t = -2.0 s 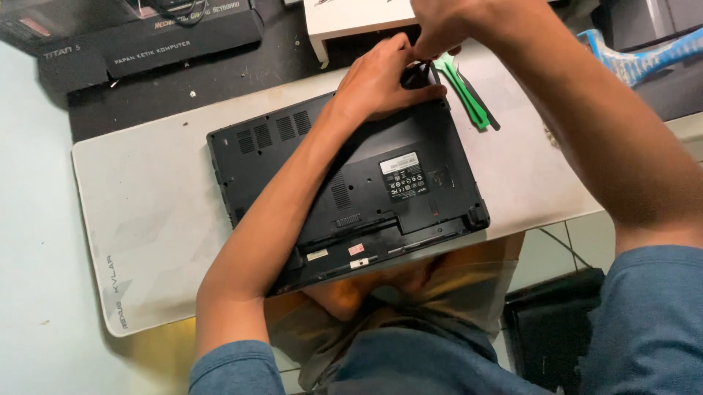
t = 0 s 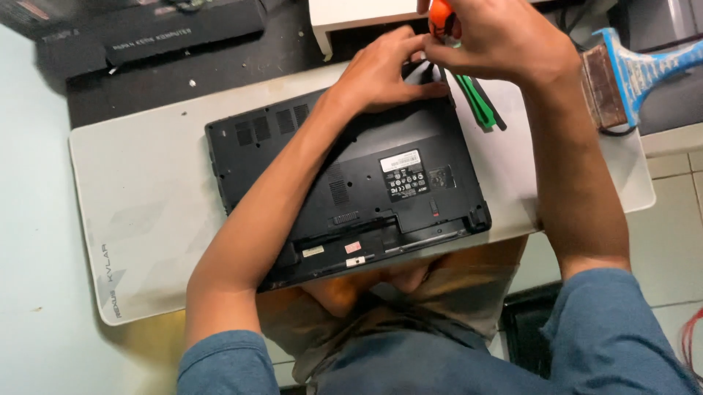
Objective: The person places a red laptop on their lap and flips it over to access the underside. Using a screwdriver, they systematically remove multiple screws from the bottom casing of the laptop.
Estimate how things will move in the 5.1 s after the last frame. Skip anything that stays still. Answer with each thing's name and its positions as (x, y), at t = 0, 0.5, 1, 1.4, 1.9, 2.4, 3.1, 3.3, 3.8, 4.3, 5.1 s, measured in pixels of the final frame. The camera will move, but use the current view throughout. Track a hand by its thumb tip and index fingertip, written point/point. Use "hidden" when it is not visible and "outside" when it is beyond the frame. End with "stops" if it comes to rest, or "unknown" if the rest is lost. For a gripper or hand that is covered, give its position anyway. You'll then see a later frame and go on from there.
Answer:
left hand: (444, 91)/(437, 58) (440, 90)/(432, 59) (440, 91)/(426, 54) (439, 92)/(423, 64) (439, 88)/(427, 51) (438, 90)/(434, 51) (441, 93)/(428, 63) stops

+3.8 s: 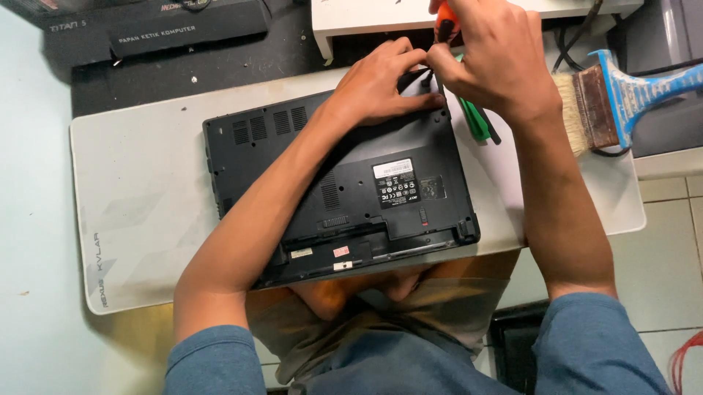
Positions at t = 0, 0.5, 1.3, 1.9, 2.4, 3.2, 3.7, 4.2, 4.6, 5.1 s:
orange and black screwdriver: (446, 25) (451, 21) (449, 22) (459, 21) (466, 20) (461, 25) (450, 32) (459, 30) (465, 38) (481, 23)
left hand: (443, 103)/(426, 71) (442, 102)/(434, 70) (441, 103)/(430, 69) (441, 102)/(433, 68) (441, 103)/(433, 67) (442, 103)/(434, 70) (443, 102)/(429, 69) (442, 103)/(433, 71) (448, 111)/(440, 78) (431, 64)/(429, 61)
right hand: (441, 46)/(440, 19) (418, 24)/(456, 19) (445, 30)/(450, 15) unknown

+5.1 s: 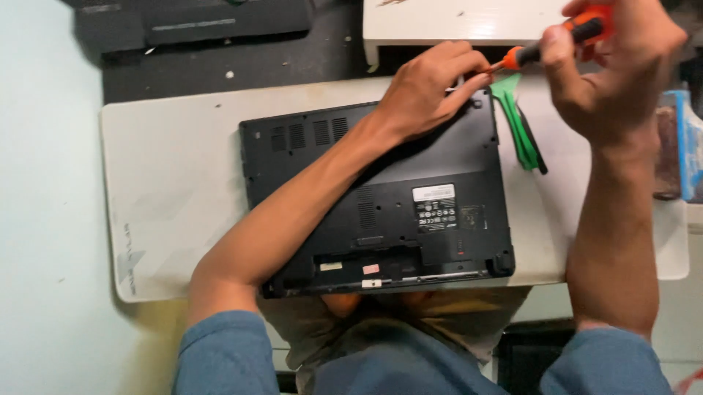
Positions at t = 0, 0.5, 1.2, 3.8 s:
orange and black screwdriver: (555, 43) (508, 50) (472, 68) (682, 259)
left hand: (488, 81)/(486, 77) (228, 75)/(230, 75) (244, 89)/(235, 98) (284, 97)/(276, 101)
right hand: (556, 25)/(568, 15) (497, 48)/(518, 30) (468, 66)/(486, 54) (695, 219)/outside

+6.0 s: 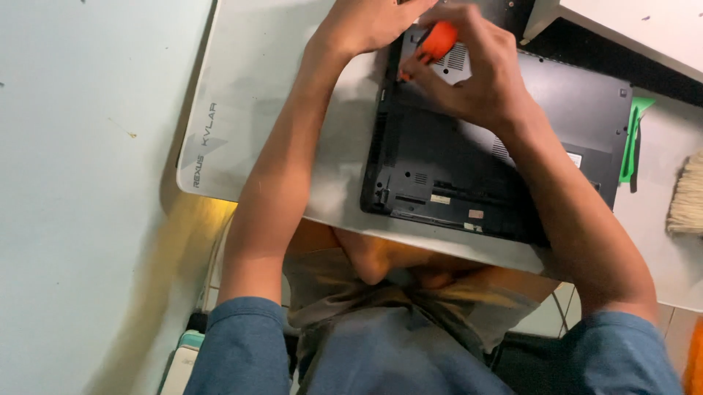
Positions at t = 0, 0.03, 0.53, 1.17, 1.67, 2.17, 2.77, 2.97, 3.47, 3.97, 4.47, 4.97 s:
orange and black screwdriver: (432, 47) (430, 50) (418, 81) (551, 36) (566, 49) (508, 61) (423, 144) (407, 150) (442, 153) (388, 169) (423, 148) (461, 125)
right hand: (411, 53)/(440, 26) (409, 56)/(440, 38) (423, 84)/(442, 83) (537, 27)/(551, 26) (526, 22)/(552, 37) (536, 56)/(547, 80) (406, 149)/(423, 139) (413, 138)/(454, 158) (428, 173)/(439, 152) (402, 167)/(418, 171) (412, 186)/(394, 163) (433, 146)/(449, 133)

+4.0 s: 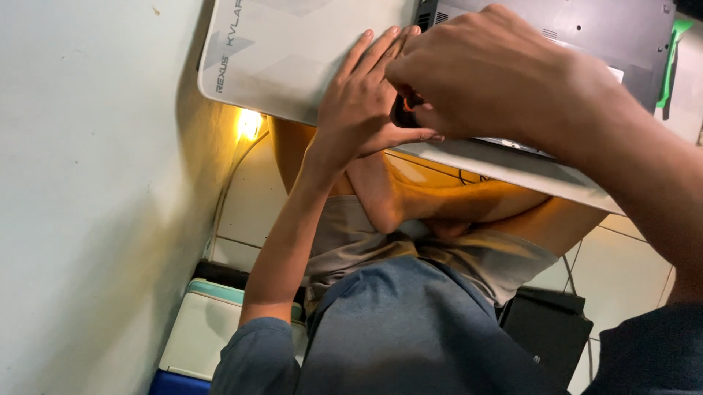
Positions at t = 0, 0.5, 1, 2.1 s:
orange and black screwdriver: (410, 102) (446, 78) (484, 52) (547, 97)
left hand: (446, 138)/(419, 41) (447, 133)/(427, 52) (459, 140)/(427, 25) (428, 162)/(418, 81)
right hand: (425, 98)/(441, 102) (431, 126)/(413, 101) (455, 76)/(470, 65) (523, 113)/(527, 92)

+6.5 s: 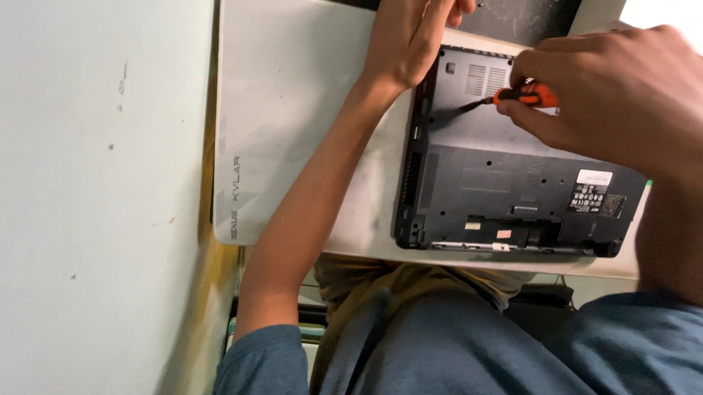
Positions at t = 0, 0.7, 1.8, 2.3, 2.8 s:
orange and black screwdriver: (527, 97) (553, 101) (538, 73) (528, 119) (602, 118)
right hand: (501, 101)/(531, 84) (510, 103)/(530, 94) (506, 86)/(521, 65) (505, 126)/(506, 109) (568, 123)/(583, 109)

